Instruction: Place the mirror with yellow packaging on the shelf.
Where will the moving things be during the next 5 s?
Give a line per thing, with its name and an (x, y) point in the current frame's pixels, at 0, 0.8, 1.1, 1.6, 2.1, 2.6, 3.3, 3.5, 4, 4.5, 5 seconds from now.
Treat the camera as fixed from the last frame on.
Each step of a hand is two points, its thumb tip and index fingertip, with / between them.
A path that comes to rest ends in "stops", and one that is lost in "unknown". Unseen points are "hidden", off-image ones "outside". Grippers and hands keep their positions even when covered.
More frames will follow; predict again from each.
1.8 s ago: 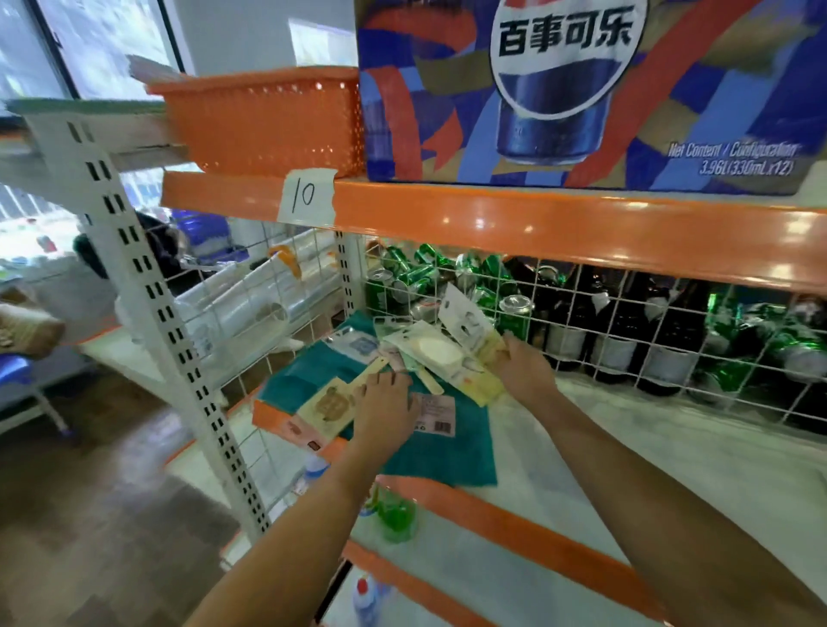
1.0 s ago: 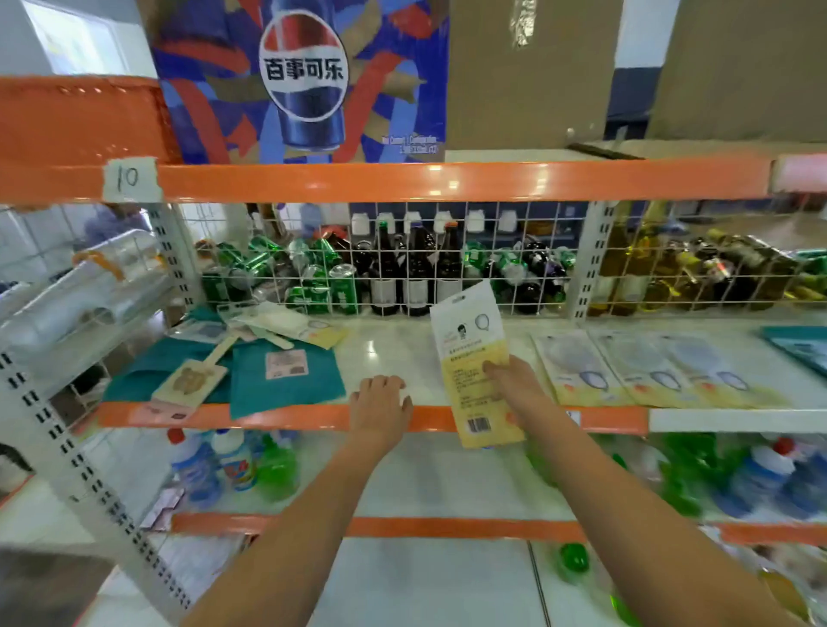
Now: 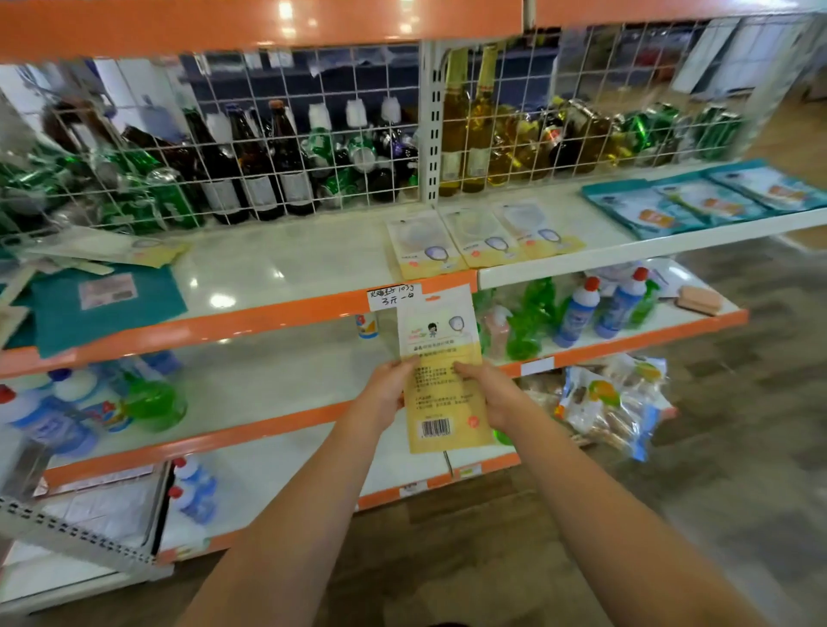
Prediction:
mirror in yellow packaging: (443, 368) (440, 369) (472, 371) (576, 367) (623, 289) (564, 238) (533, 234) (529, 236) (527, 227) stops
left hand: (421, 359)/(425, 361) (443, 360)/(438, 364) (491, 383)/(487, 375) (549, 343)/(551, 340) (565, 264)/(559, 263) (518, 223)/(512, 228) (492, 216)/(486, 220) (495, 217)/(488, 222) (461, 221)/(447, 222) (319, 286)/(296, 285) (157, 372)/(133, 376)
right hand: (449, 369)/(442, 366) (447, 344)/(442, 356) (480, 355)/(477, 358) (601, 347)/(601, 344) (644, 265)/(639, 263) (576, 219)/(577, 217) (543, 209)/(543, 209) (540, 216)/(549, 210) (488, 214)/(479, 206) (348, 266)/(336, 259) (204, 316)/(200, 307)

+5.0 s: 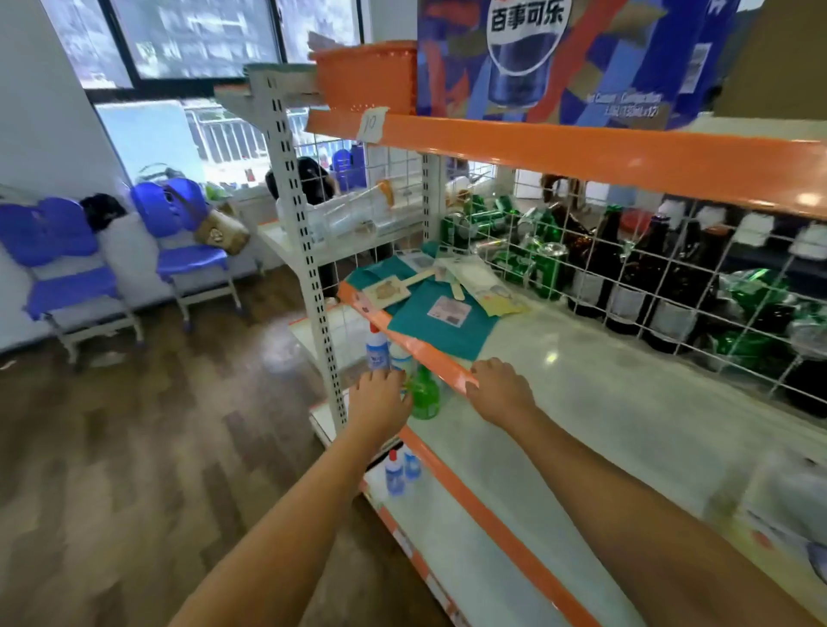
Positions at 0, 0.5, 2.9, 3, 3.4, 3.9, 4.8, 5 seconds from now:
mirror in yellow packaging: (482, 286) (482, 286) hidden (489, 338) (523, 378) (638, 552) outside outside
left hand: (408, 391)/(400, 380) (437, 310)/(431, 306) unknown
right hand: (469, 379)/(476, 368) (482, 309)/(490, 306) (544, 347)/(550, 350) (546, 362)/(553, 363) (603, 428)/(612, 426) outside outside outside

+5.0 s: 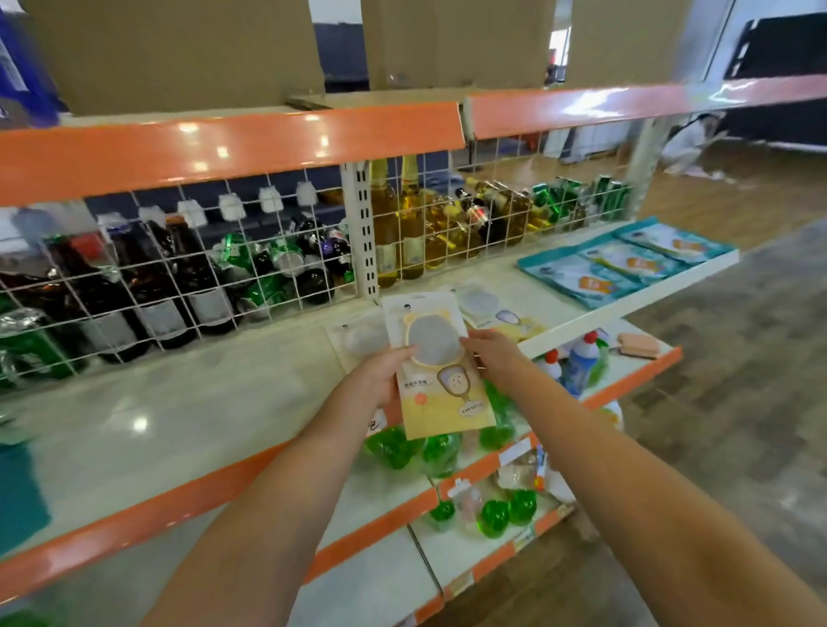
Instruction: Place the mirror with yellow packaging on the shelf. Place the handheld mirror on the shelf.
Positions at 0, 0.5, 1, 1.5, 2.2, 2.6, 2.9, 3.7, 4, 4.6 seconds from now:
mirror in yellow packaging: (437, 363) (449, 323) (441, 333) stops
beige handheld mirror: outside outside outside outside outside outside outside outside outside (3, 449)
left hand: (423, 352)/(425, 355) (398, 316)/(395, 314) (391, 331)/(385, 328) (391, 332)/(386, 325) (217, 404)/(198, 404) (3, 522)/outside outside outside outside outside
right hand: (460, 341)/(460, 339) (461, 302)/(460, 296) (458, 305)/(454, 293) (456, 307)/(446, 295) (273, 365)/(266, 357) (95, 451)/(102, 438) outside outside outside outside

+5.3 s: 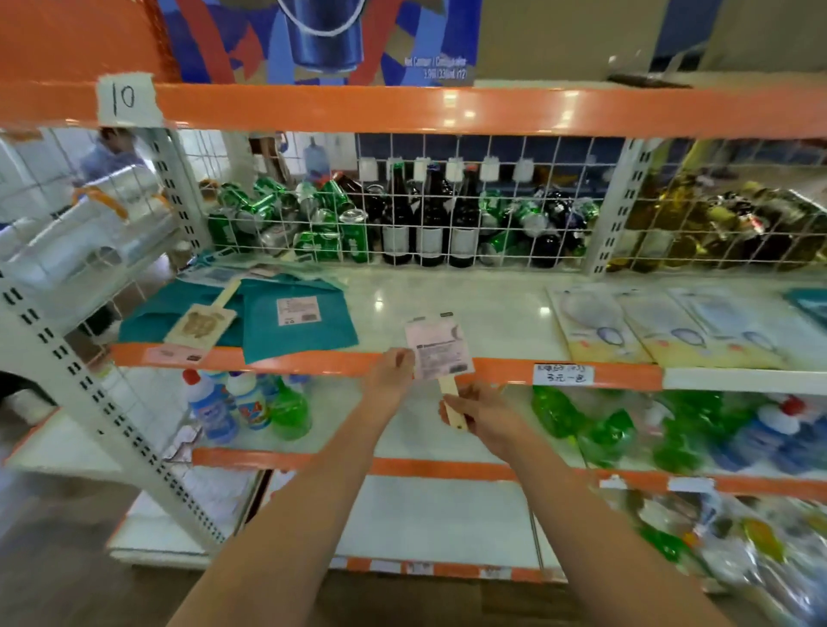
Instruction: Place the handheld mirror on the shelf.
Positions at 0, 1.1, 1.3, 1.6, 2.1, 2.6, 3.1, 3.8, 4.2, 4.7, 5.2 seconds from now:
beige handheld mirror: (439, 356) (467, 379) (479, 362) (489, 345) (518, 335) (533, 309) (523, 316) stops
left hand: (408, 352)/(413, 359) (459, 359)/(459, 370) (441, 348)/(441, 351) (464, 341)/(471, 349) (496, 339)/(496, 334) (516, 312)/(517, 304) (501, 315)/(507, 316) (503, 305)/(496, 304) (426, 298)/(416, 291) (304, 298)/(297, 292) (287, 296)/(279, 288)
right hand: (444, 400)/(446, 394) (475, 438)/(473, 423) (486, 413)/(475, 402) (492, 394)/(480, 384) (552, 369)/(542, 374) (594, 330)/(579, 327) (584, 326)/(572, 324) (561, 317)/(559, 310) (468, 297)/(465, 287) (354, 287)/(354, 282) (333, 283)/(338, 284)

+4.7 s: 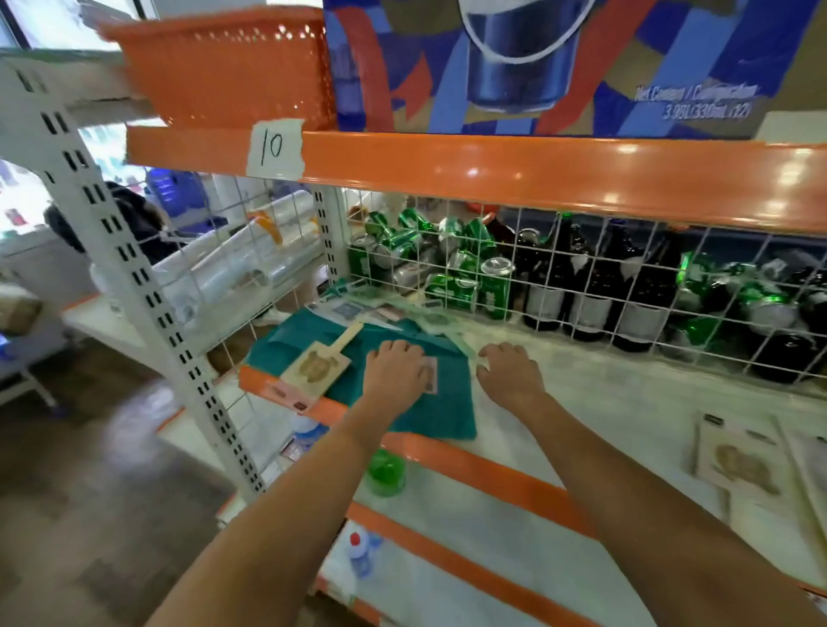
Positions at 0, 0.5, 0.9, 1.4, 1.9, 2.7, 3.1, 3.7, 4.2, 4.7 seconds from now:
green handheld mirror: (447, 331) (435, 321) (443, 320) (465, 330) (484, 362) (587, 428) (644, 429) stops
left hand: (421, 362)/(415, 351) (403, 353)/(398, 339) (404, 352)/(399, 341) (431, 365)/(427, 356) (453, 401)/(451, 383) (552, 420)/(548, 413) (610, 424)/(605, 418) (612, 409)/(608, 420) (610, 416)/(600, 427) (613, 417)/(597, 416)
right hand: (481, 360)/(482, 351) (457, 344)/(462, 343) (461, 344)/(466, 349) (485, 363)/(483, 359) (488, 432)/(488, 415) (582, 519)/(581, 501) (727, 518)/(727, 515) (748, 473)/(727, 461) (735, 471)/(710, 447) (729, 468)/(713, 456)

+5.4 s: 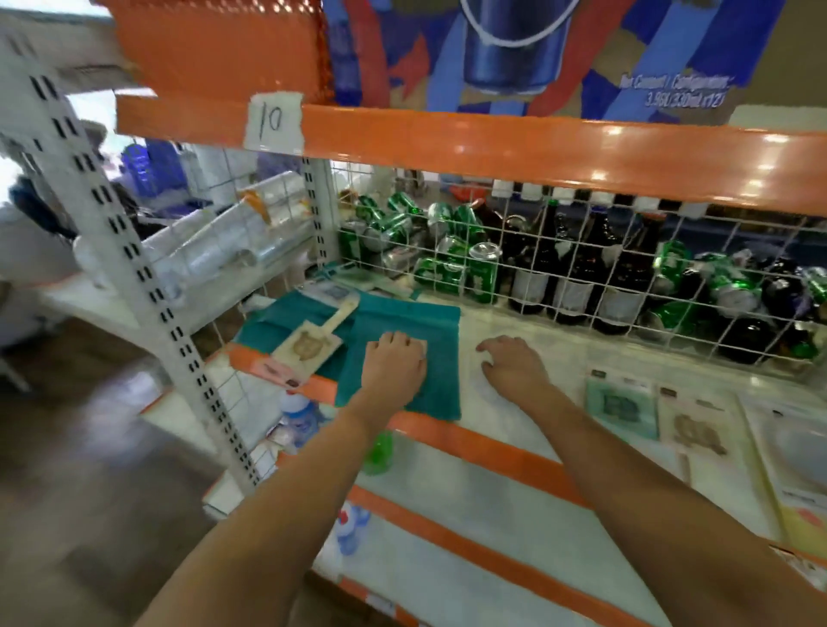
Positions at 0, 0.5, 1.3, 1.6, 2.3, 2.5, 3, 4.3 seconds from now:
cream yellow handheld mirror: (308, 346) (308, 346) (295, 322) (325, 306) (461, 357) (487, 400) (528, 420) (557, 389)
left hand: (421, 356)/(411, 348) (297, 340)/(292, 335) (256, 327)/(258, 317) (278, 327)/(268, 304) (416, 388)/(405, 372) (455, 416)/(449, 404) (492, 412)/(503, 408) (519, 367)/(523, 374)
right hand: (488, 357)/(477, 342) (360, 329)/(348, 316) (334, 299)/(325, 291) (382, 291)/(373, 286) (477, 405)/(496, 403) (502, 444)/(516, 444) (538, 471)/(544, 470) (651, 402)/(638, 401)

